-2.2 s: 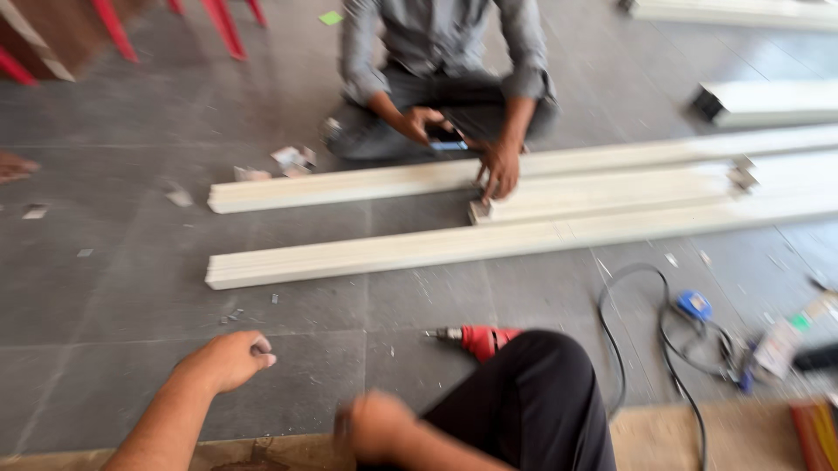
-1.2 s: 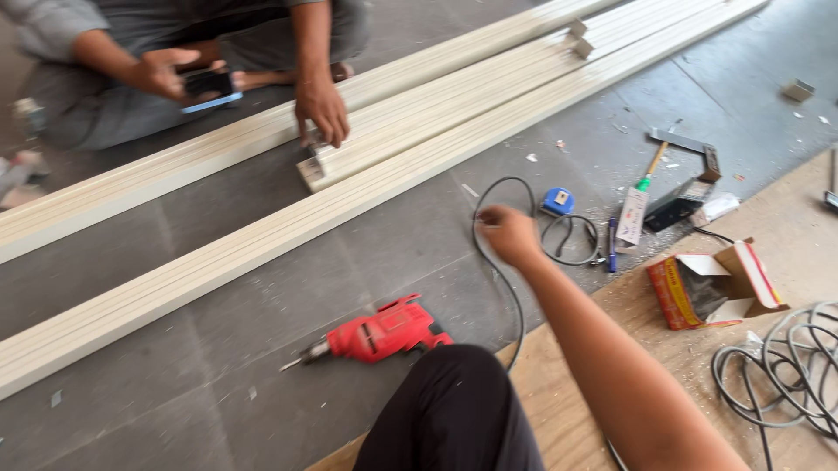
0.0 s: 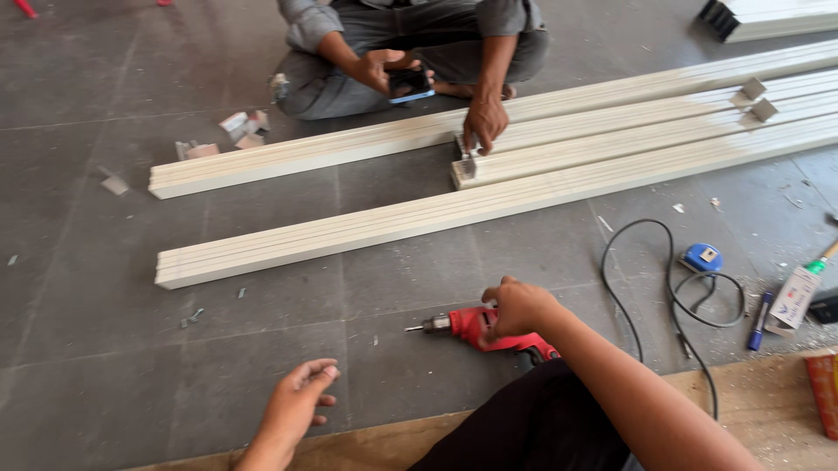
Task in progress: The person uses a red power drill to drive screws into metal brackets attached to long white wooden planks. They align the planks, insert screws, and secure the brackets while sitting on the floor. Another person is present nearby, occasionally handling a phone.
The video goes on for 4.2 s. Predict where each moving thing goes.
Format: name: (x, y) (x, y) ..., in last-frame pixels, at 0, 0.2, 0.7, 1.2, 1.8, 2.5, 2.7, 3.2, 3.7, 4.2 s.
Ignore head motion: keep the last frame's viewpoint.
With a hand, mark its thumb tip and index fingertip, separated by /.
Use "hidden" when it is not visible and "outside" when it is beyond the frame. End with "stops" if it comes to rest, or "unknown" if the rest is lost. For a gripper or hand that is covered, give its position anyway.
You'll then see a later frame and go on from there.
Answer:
red power drill: (487, 328) (482, 331) (393, 336) (325, 451) (337, 449) (347, 453) (346, 454) (343, 457) (347, 441) (348, 442)
T-shaped chuck key: hidden hidden hidden (382, 339) (362, 341) (367, 341) (359, 340) (386, 332) (410, 324) (413, 318)
thick silver screwdriver bit: (412, 328) (414, 329) (336, 310) (290, 335) (309, 328) (313, 336) (313, 336) (304, 344) (318, 330) (317, 329)
left hand: (332, 371)/(336, 366) (368, 380)/(372, 374) (394, 277)/(415, 293) (354, 340)/(357, 347) (365, 338)/(374, 332) (390, 356)/(371, 336) (387, 358)/(368, 339) (385, 365)/(367, 353) (361, 340)/(374, 345) (361, 345)/(368, 343)
right hand: (488, 332)/(491, 294) (501, 353)/(493, 304) (442, 336)/(439, 299) (392, 330)/(394, 311) (365, 313)/(363, 324) (371, 313)/(367, 326) (363, 310)/(365, 334) (343, 339)/(355, 335) (425, 335)/(409, 328) (346, 326)/(346, 337)

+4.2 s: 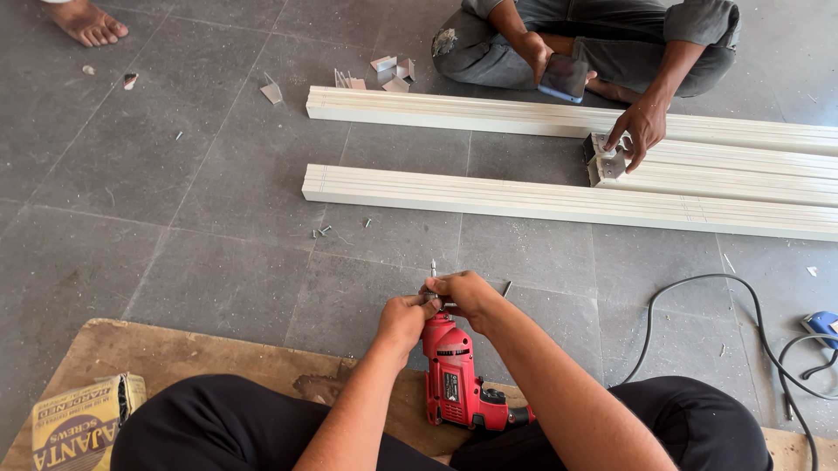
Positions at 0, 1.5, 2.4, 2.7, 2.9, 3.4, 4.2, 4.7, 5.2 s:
red power drill: (450, 374) (450, 366) (452, 369) (453, 367) (453, 368) (454, 373) (434, 368) (398, 366) (400, 363)
T-shaped chuck key: (503, 289) (458, 291) (453, 298) (452, 300) (449, 305) (450, 310) (574, 292) (641, 283) (641, 283)
thick silver screwdriver bit: (433, 268) (431, 266) (429, 270) (434, 266) (433, 268) (425, 275) (565, 280) stops
thin metal drill bit: (787, 407) (787, 407) (787, 407) (787, 407) (787, 407) (787, 407) (787, 407) (787, 407) (735, 361)
left hand: (438, 299)/(441, 300) (435, 292)/(442, 285) (434, 300)/(436, 289) (436, 300)/(430, 279) (440, 301)/(428, 280) (442, 292)/(441, 301) (436, 288)/(427, 299) (397, 283)/(399, 297) (395, 284)/(400, 292)
right hand: (427, 279)/(421, 289) (456, 277)/(450, 279) (463, 284)/(459, 273) (438, 277)/(437, 278) (427, 279)/(431, 280) (424, 261)/(427, 267) (544, 269)/(553, 272) (749, 375)/(759, 383) (746, 390)/(746, 393)

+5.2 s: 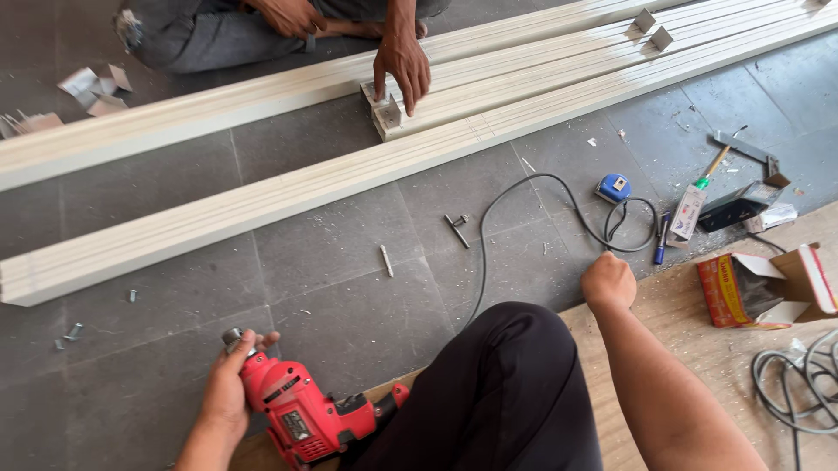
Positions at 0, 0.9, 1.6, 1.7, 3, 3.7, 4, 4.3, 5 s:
red power drill: (291, 409) (323, 408) (369, 409) (371, 411) (362, 419) (356, 415) (358, 412) (357, 409) (361, 406)
thin metal drill bit: (570, 259) (488, 228) (263, 297) (259, 301) (259, 293) (257, 298) (254, 301) (257, 302) (263, 298)
left hand: (246, 333)/(259, 335) (270, 348)/(291, 338) (323, 339)/(334, 329) (318, 339)/(336, 330) (332, 361)/(332, 336) (308, 349)/(323, 325) (305, 345)/(321, 320) (313, 343)/(316, 326) (313, 343)/(315, 326)
right hand: (598, 264)/(600, 265) (500, 219)/(494, 215) (307, 290)/(297, 289) (309, 291)/(295, 288) (313, 290)/(298, 287) (313, 298)/(295, 288) stops

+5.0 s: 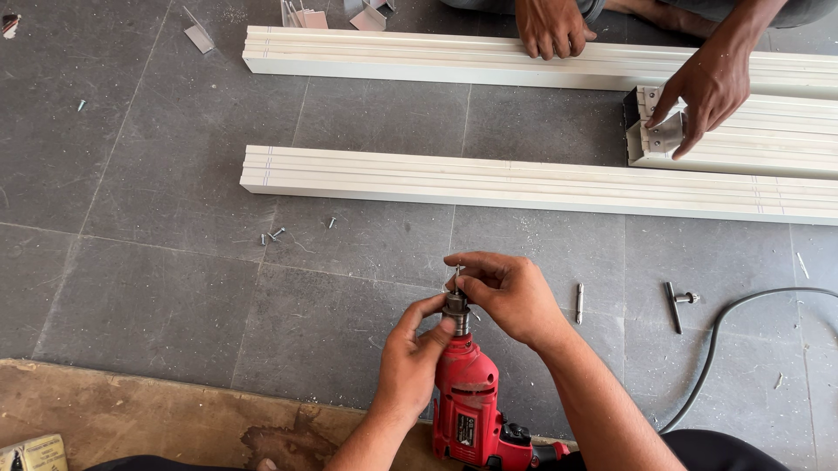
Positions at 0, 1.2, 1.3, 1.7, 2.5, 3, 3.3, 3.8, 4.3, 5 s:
red power drill: (467, 402) (462, 396) (458, 388) (458, 369) (456, 369) (454, 369) (452, 366) (456, 362) (458, 365) (453, 404)
T-shaped chuck key: (677, 305) (677, 305) (663, 295) (642, 279) (450, 301) (448, 295) (454, 288) (467, 297) (447, 308) (468, 298)
thin metal drill bit: (457, 280) (447, 271) (445, 263) (444, 252) (438, 253) (431, 257) (429, 253) (436, 250) (435, 253) (421, 265)
left hand: (448, 320)/(449, 300) (444, 311)/(441, 290) (439, 301)/(440, 283) (437, 286)/(444, 272) (444, 286)/(446, 272) (435, 293)/(441, 278) (432, 286)/(433, 272) (425, 271)/(450, 268) (427, 271)/(449, 275) (401, 272)/(448, 287)
right hand: (461, 281)/(451, 261) (504, 255)/(497, 233) (611, 252)/(618, 238) (634, 276)/(648, 273) (465, 286)/(452, 275) (446, 276)/(449, 275) (443, 272)/(449, 271) (463, 276)/(463, 264) (473, 290)/(449, 281) (424, 284)/(431, 284)

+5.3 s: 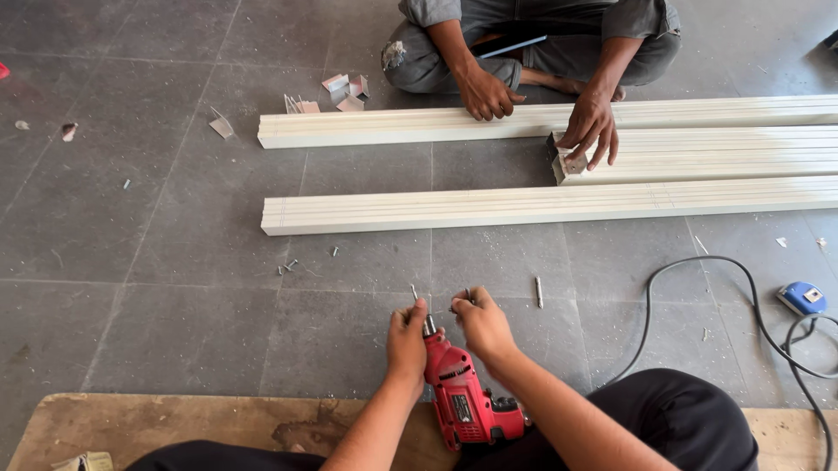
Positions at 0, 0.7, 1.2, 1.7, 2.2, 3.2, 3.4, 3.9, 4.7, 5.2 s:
red power drill: (457, 390) (465, 387) (468, 397) (457, 389) (465, 385) (471, 380) (471, 381) (471, 392) (460, 388) (471, 391)
T-shaped chuck key: (461, 300) hidden hidden (452, 300) (445, 301) (432, 303) (436, 304) (445, 304) (459, 305) (448, 300)
thin metal drill bit: (414, 292) (416, 294) (417, 295) (409, 298) (422, 291) (428, 281) (427, 286) (421, 294) (409, 302) (435, 293)
left hand: (419, 299)/(424, 312) (400, 298)/(436, 305) (393, 301)/(435, 300) (414, 304)/(423, 312) (412, 301)/(435, 307) (404, 298)/(445, 300) (410, 302)/(444, 305) (405, 308)/(441, 308) (418, 305)/(426, 312) (428, 306)/(451, 307)
right hand: (455, 299)/(453, 304) (439, 316)/(422, 314) (423, 324)/(420, 310) (446, 297)/(442, 296) (440, 312)/(424, 305) (431, 308)/(430, 303) (435, 313)/(426, 304) (428, 319)/(420, 305) (450, 300)/(447, 302) (449, 303)/(447, 295)

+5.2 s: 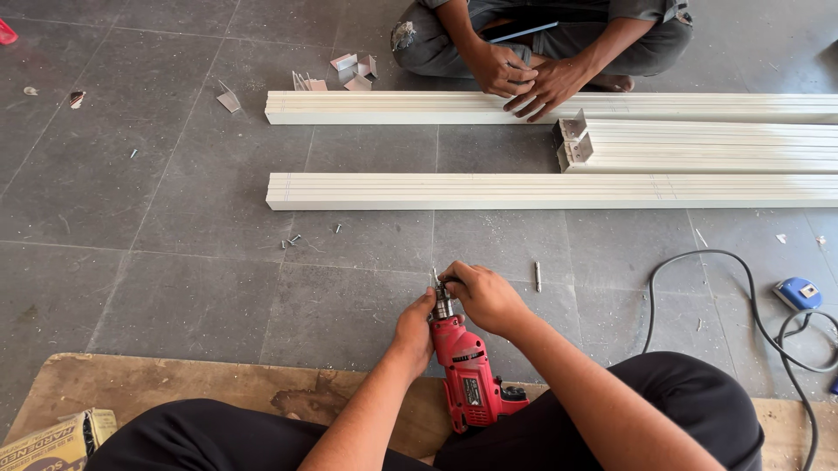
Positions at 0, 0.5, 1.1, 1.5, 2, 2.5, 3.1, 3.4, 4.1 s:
red power drill: (466, 373) (473, 374) (470, 367) (472, 375) (468, 392) (459, 392) (457, 367) (462, 365) (468, 372)
T-shaped chuck key: (448, 283) (446, 292) hidden hidden hidden hidden (457, 275) (467, 282) (457, 294)
left hand: (428, 289)/(451, 291) (429, 284)/(454, 291) (427, 290)/(447, 283) (417, 286)/(454, 288) (417, 281)/(451, 288) (417, 271)/(448, 284) (419, 275)/(436, 284) (432, 284)/(446, 285) (435, 285)/(459, 287)
right hand: (449, 286)/(447, 278) (460, 301)/(454, 291) (454, 298)/(438, 286) (429, 299)/(438, 289) (428, 294)/(438, 288) (433, 294)/(436, 282) (446, 269)/(447, 271) (463, 283)/(460, 275) (464, 301)/(460, 292)

